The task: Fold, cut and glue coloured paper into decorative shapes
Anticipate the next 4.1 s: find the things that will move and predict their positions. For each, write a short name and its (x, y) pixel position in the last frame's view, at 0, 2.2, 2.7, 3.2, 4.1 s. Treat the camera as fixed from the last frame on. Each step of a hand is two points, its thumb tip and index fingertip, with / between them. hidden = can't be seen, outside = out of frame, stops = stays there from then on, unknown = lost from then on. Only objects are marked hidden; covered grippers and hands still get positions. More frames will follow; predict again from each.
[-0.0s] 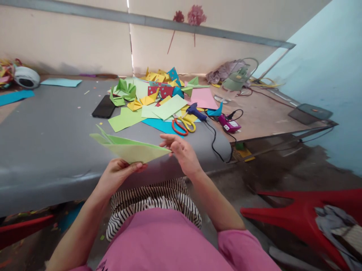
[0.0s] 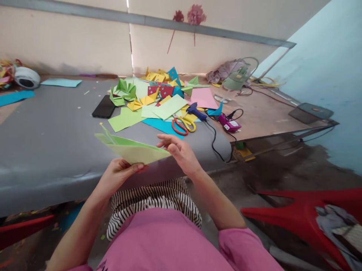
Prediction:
light green folded paper: (135, 151) (139, 131) stops
black smartphone: (105, 106) (105, 106) (108, 104) (111, 100) (123, 109)
left hand: (146, 165)/(145, 165) (109, 117)/(108, 108) unknown
right hand: (167, 138)/(155, 139) (150, 146)/(147, 148) (110, 99)/(112, 103) (120, 108)/(121, 104) (137, 110)/(132, 106)

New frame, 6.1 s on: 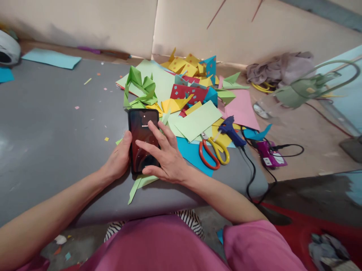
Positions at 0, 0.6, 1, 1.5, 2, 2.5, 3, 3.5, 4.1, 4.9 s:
black smartphone: (142, 139) (141, 139) (134, 134) (134, 132) (126, 128) (118, 124) (116, 121) (112, 120) stops
right hand: (135, 171)/(134, 145) (137, 189)/(137, 158) (155, 166)/(155, 148) (168, 159)/(156, 145) (163, 160)/(152, 146) (159, 162)/(150, 149) (159, 159)/(149, 149) (157, 160)/(148, 150) (156, 156)/(148, 148) (157, 156)/(149, 149)

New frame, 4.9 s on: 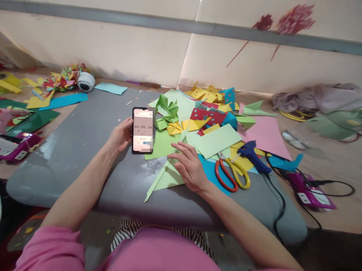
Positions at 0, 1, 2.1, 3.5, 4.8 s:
black smartphone: (143, 130) (144, 131) (152, 135) stops
left hand: (136, 119)/(136, 119) (138, 120)/(139, 120) (144, 124)/(147, 124) stops
right hand: (174, 163)/(167, 158) (172, 164)/(166, 159) (162, 165)/(160, 147) (161, 167)/(160, 149) (160, 170)/(157, 152)

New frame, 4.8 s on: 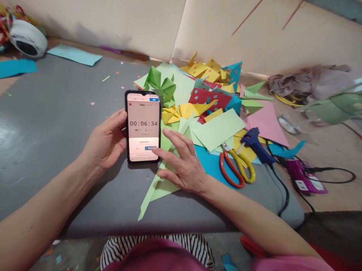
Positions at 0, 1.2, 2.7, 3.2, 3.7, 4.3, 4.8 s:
black smartphone: (143, 126) (124, 120) (115, 122) (115, 122) (115, 122) (115, 122) hidden
left hand: (129, 112)/(136, 109) (114, 103)/(115, 100) unknown
right hand: (156, 174)/(150, 148) (157, 170)/(151, 149) (171, 171)/(159, 144) unknown

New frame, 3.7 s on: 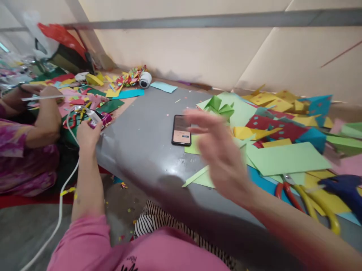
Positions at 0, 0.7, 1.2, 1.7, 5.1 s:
black smartphone: (182, 130) (182, 130) hidden hidden (7, 165)
white charger with cable: (94, 119) (99, 118) (100, 110) (96, 110) outside
left hand: (100, 123)/(92, 122) (103, 118)/(97, 118) (94, 113)/(94, 117) (95, 113)/(96, 117) outside
right hand: (177, 142)/(171, 125) (110, 122)/(106, 120) unknown

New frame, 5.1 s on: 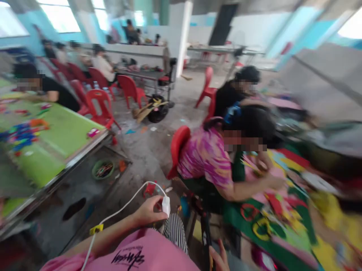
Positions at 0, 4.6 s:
black smartphone: (207, 237) (64, 120)
white charger with cable: (166, 206) (73, 139)
left hand: (165, 216)/(166, 204) (73, 133)/(74, 138)
right hand: (211, 238)/(219, 234) (76, 116)/(70, 119)

